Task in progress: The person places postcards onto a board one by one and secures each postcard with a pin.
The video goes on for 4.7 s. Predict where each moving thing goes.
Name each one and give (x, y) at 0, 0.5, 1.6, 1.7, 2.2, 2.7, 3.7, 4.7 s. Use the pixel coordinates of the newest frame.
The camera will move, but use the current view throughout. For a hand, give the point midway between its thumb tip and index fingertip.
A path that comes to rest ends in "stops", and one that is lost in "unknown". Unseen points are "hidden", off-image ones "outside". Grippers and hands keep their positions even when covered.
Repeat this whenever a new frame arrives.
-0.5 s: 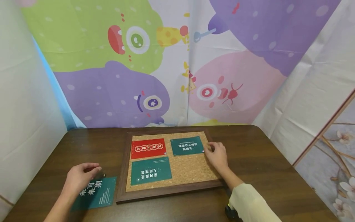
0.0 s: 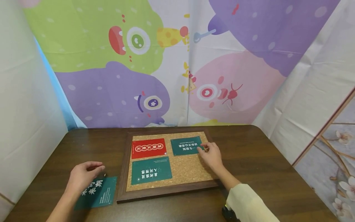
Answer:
small metal push pin: (103, 165) (107, 165) (117, 165) (118, 165) (122, 164) (125, 164) (131, 163) (135, 162)
left hand: (105, 162) (110, 161) (119, 162) (119, 162) (123, 161) (126, 161) (132, 161) (135, 160)
right hand: (197, 145) (190, 145) (172, 152) (171, 152) (165, 156) (160, 161) (160, 164) (160, 165)

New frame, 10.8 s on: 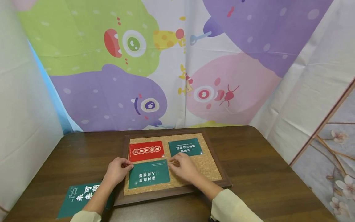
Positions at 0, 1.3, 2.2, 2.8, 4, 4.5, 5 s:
right hand: (168, 160) (185, 154) (197, 150) (204, 149) (209, 150) stops

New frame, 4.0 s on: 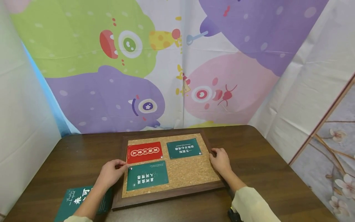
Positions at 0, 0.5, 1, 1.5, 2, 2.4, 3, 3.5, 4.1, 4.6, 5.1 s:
green postcard with large white 未来可期 lettering: (81, 200) (81, 200) (81, 200) (81, 200) (81, 200) (81, 200) (81, 200) (82, 204) (82, 203) (81, 199) (75, 195)
left hand: (129, 163) (121, 164) (110, 167) (99, 171) (84, 177) (78, 182) (77, 186) (75, 187) (75, 185) (71, 178) (66, 174)

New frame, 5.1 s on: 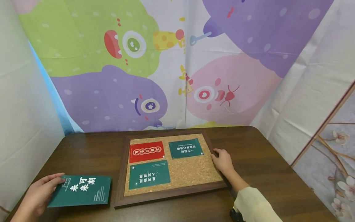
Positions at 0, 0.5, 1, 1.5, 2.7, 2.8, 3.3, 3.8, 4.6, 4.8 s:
green postcard with large white 未来可期 lettering: (82, 191) (88, 184) (98, 182) (103, 182) (123, 174) (125, 174) (134, 173) (142, 172) (151, 172) (155, 172)
left hand: (69, 172) (74, 168) (85, 166) (91, 164) (106, 160) (108, 160) (116, 159) (124, 159) (133, 159) (137, 159)

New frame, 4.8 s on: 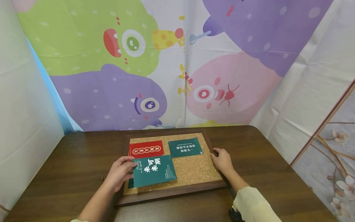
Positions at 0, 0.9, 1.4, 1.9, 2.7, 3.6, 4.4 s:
green postcard with large white 未来可期 lettering: (154, 171) (164, 170) (170, 170) (176, 170) (184, 171) (186, 170) (190, 168)
left hand: (136, 158) (146, 157) (152, 157) (158, 157) (165, 158) (168, 158) (171, 157)

